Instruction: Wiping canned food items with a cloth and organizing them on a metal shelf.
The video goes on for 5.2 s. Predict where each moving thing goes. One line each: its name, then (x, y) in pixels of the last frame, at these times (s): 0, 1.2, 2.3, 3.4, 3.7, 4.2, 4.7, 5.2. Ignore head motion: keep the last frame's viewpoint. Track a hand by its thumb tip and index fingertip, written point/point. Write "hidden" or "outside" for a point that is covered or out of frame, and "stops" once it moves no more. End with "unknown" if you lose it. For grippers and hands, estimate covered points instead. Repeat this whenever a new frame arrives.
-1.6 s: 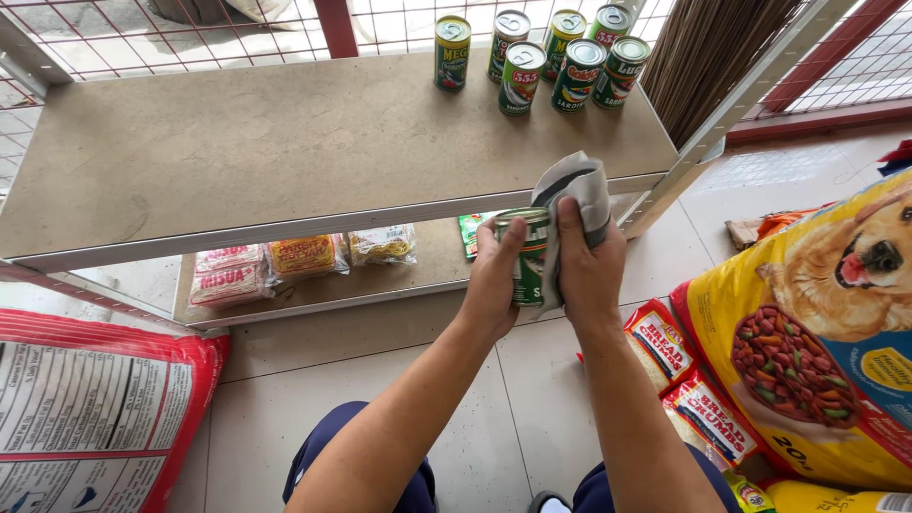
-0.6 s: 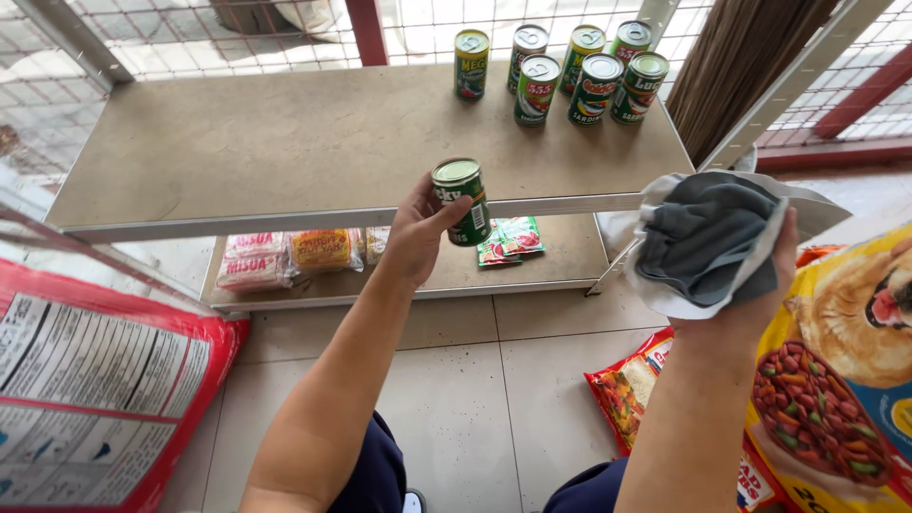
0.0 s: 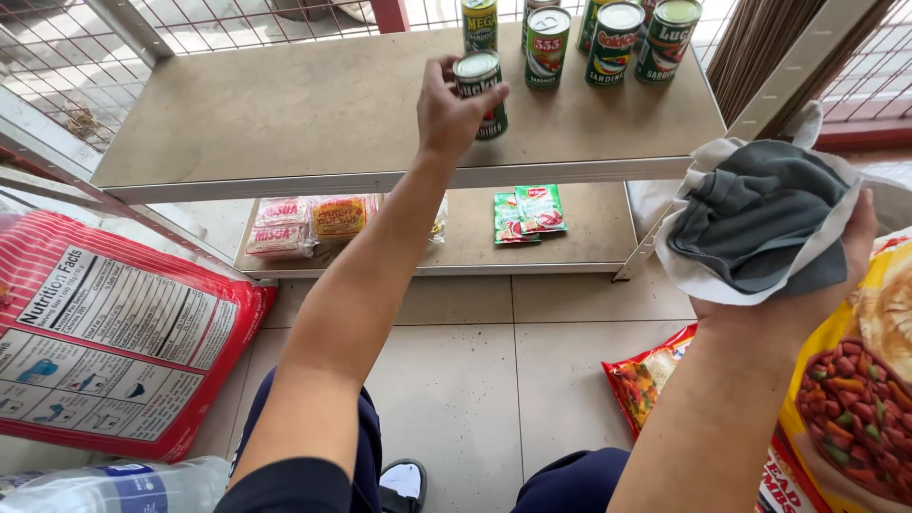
gray and white cloth: (762, 221) (749, 228) (712, 242) (720, 242) (695, 238) (584, 218) (555, 204) (541, 220)
green Lucky 7 sardine can: (482, 95) (482, 73) (470, 65) stops
white Uni-Pak mackerel can: hidden outside outside outside (460, 171) (503, 222) (526, 235) (506, 246)
left hand: (505, 88)/(464, 62) (490, 78)/(458, 23) outside outside (424, 125)/(480, 136) (468, 186)/(517, 201) (503, 180)/(540, 199) (474, 179)/(541, 211)
right hand: (865, 188)/(783, 149) (836, 203)/(790, 170) (768, 224)/(705, 201) (791, 210)/(752, 193) (755, 202)/(720, 186) (626, 208)/(596, 191) (516, 215)/(557, 165) (520, 229)/(551, 173)

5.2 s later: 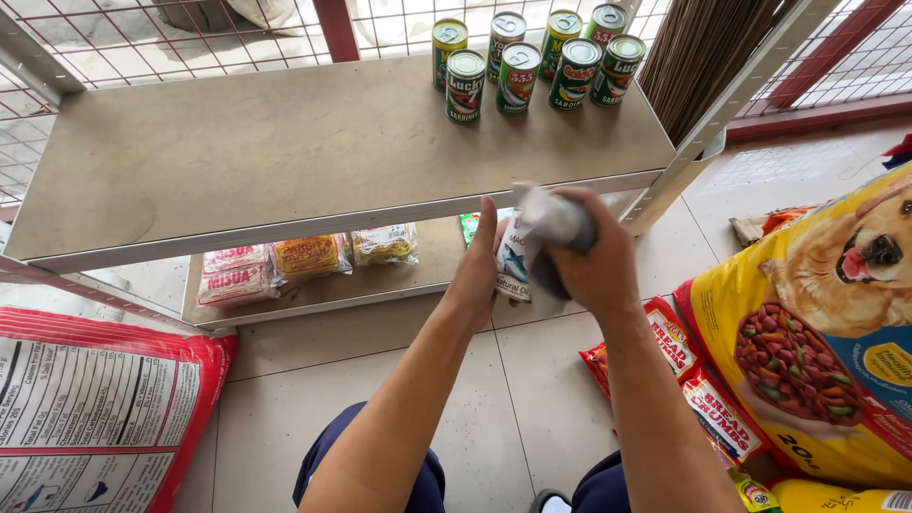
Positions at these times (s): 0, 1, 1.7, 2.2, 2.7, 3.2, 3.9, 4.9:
gray and white cloth: (551, 232) (522, 238) (586, 205) (521, 237) (494, 234) (600, 203) (527, 239) (520, 239)
white Uni-Pak mackerel can: (514, 261) hidden (513, 264) (504, 292) (501, 265) (498, 239) (487, 274) (495, 279)
left hand: (482, 201)/(541, 224) (476, 199)/(527, 222) (474, 205)/(529, 230) (474, 208)/(537, 228) (450, 207)/(480, 218) (468, 203)/(501, 217) (476, 204)/(528, 226) (491, 212)/(512, 224)
right hand: (532, 243)/(556, 188) (489, 266)/(534, 188) (566, 201)/(587, 186) (511, 245)/(537, 198) (486, 260)/(514, 195) (633, 180)/(615, 176) (515, 242)/(543, 201) (492, 268)/(539, 174)

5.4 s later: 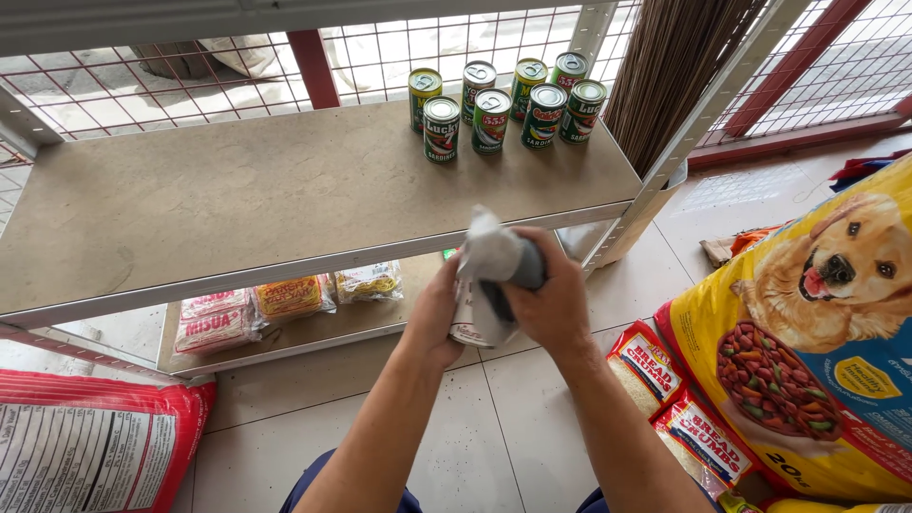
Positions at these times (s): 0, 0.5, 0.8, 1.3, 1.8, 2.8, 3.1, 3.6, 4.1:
gray and white cloth: (499, 268) (545, 240) (556, 234) (491, 274) (537, 237) (532, 238) (528, 246) (511, 266) (500, 265)
white Uni-Pak mackerel can: (472, 311) (474, 281) (469, 271) (475, 288) (483, 305) (491, 296) (494, 311) (464, 291) (467, 288)
left hand: (453, 245)/(484, 259) (436, 233)/(480, 253) (454, 240)/(469, 254) (475, 257)/(482, 266) (478, 259)/(483, 266) (469, 246)/(491, 271) (489, 258)/(503, 274) (463, 246)/(478, 258) (464, 241)/(481, 256)
right hand: (483, 284)/(498, 231) (535, 226)/(546, 221) (528, 249)/(555, 222) (471, 299)/(497, 234) (533, 238)/(543, 229) (510, 272)/(526, 223) (521, 241)/(530, 232) (480, 301)/(527, 214) (475, 273)/(504, 222)

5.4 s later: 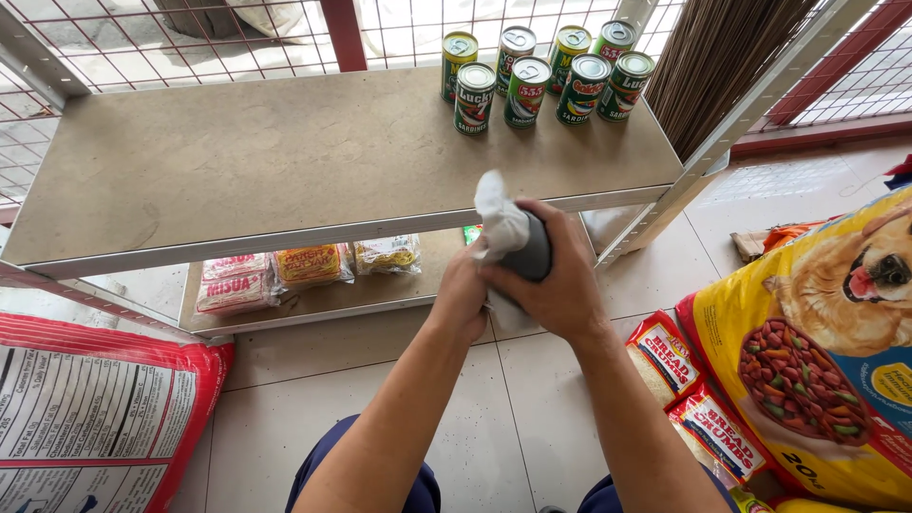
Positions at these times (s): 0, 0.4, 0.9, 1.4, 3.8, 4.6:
gray and white cloth: (510, 239) (518, 247) (600, 229) (508, 354) (475, 341) (554, 229)
white Uni-Pak mackerel can: hidden (491, 284) (473, 237) (565, 179) (640, 109) (640, 109)
red beef loaf can: hidden hidden hidden hidden outside (476, 254)
left hand: (485, 219)/(507, 241) (495, 221)/(518, 241) (454, 204)/(469, 217) (594, 187)/(558, 148) outside (444, 211)/(475, 230)
right hand: (486, 266)/(519, 207) (493, 267)/(518, 210) (603, 208)/(600, 216) (508, 358)/(512, 344) (499, 358)/(497, 344) (541, 225)/(547, 206)

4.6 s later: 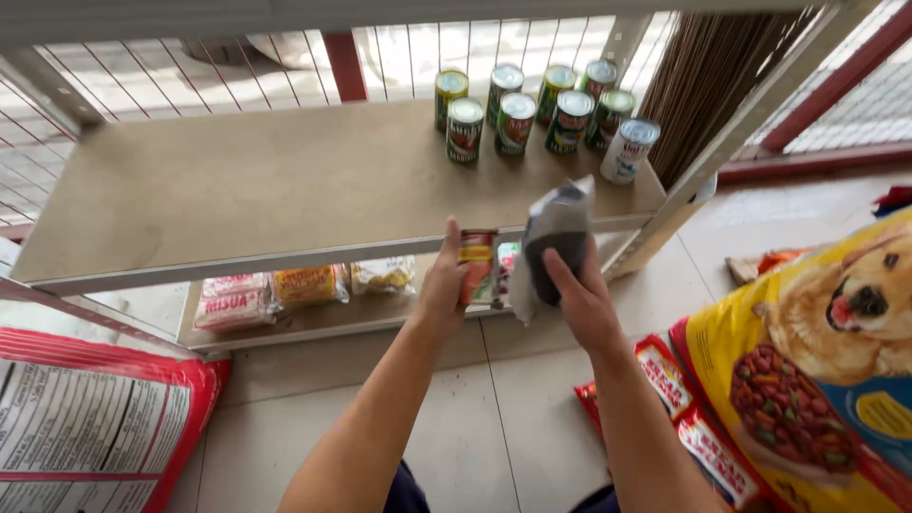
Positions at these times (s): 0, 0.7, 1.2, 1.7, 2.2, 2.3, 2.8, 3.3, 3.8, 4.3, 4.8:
gray and white cloth: (553, 248) (509, 262) (592, 236) (514, 240) (486, 240) (500, 243) (556, 217) (505, 252) (521, 247) (519, 250) (518, 257)
red beef loaf can: (477, 266) (482, 266) (486, 266) (500, 302) (488, 277) (486, 273) (474, 249) (489, 274) (505, 300) (483, 256) (500, 266)
left hand: (448, 224)/(477, 243) (476, 222)/(523, 242) (482, 230)/(489, 244) (478, 218)/(512, 239) (466, 205)/(504, 246) (455, 204)/(501, 238) (447, 205)/(481, 227) (491, 230)/(506, 259) (491, 236)/(506, 259) (456, 216)/(503, 236) (506, 230)/(518, 250)
right hand: (540, 244)/(547, 225) (485, 277)/(511, 218) (609, 216)/(596, 217) (502, 242)/(533, 211) (460, 269)/(507, 191) (477, 254)/(512, 210) (571, 211)/(554, 213) (468, 280)/(507, 213) (500, 259)/(526, 217) (501, 261)/(539, 206) (485, 275)/(523, 213)

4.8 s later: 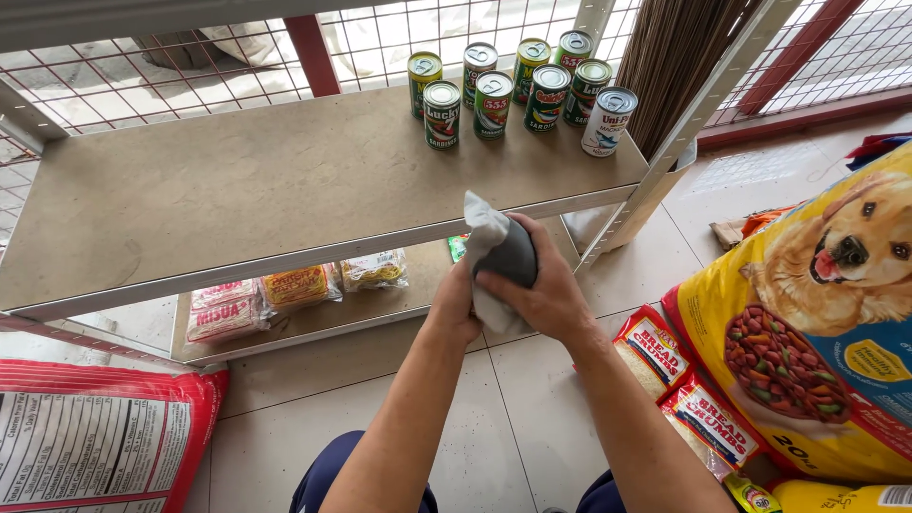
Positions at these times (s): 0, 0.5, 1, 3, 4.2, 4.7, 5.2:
gray and white cloth: (497, 256) (541, 230) (536, 231) (448, 237) (489, 283) stops
red beef loaf can: (480, 267) (499, 276) (478, 257) hidden hidden hidden hidden
left hand: (483, 231)/(497, 249) (486, 223)/(509, 248) (458, 219)/(474, 235) (431, 206)/(438, 203) (481, 239)/(489, 242) (477, 239)/(501, 257) (477, 240)/(494, 259)
right hand: (466, 278)/(498, 211) (529, 213)/(540, 217) (508, 234)/(537, 206) (443, 491)/(399, 454) (471, 267)/(501, 205) (476, 262)/(510, 199) (479, 254)/(511, 210)

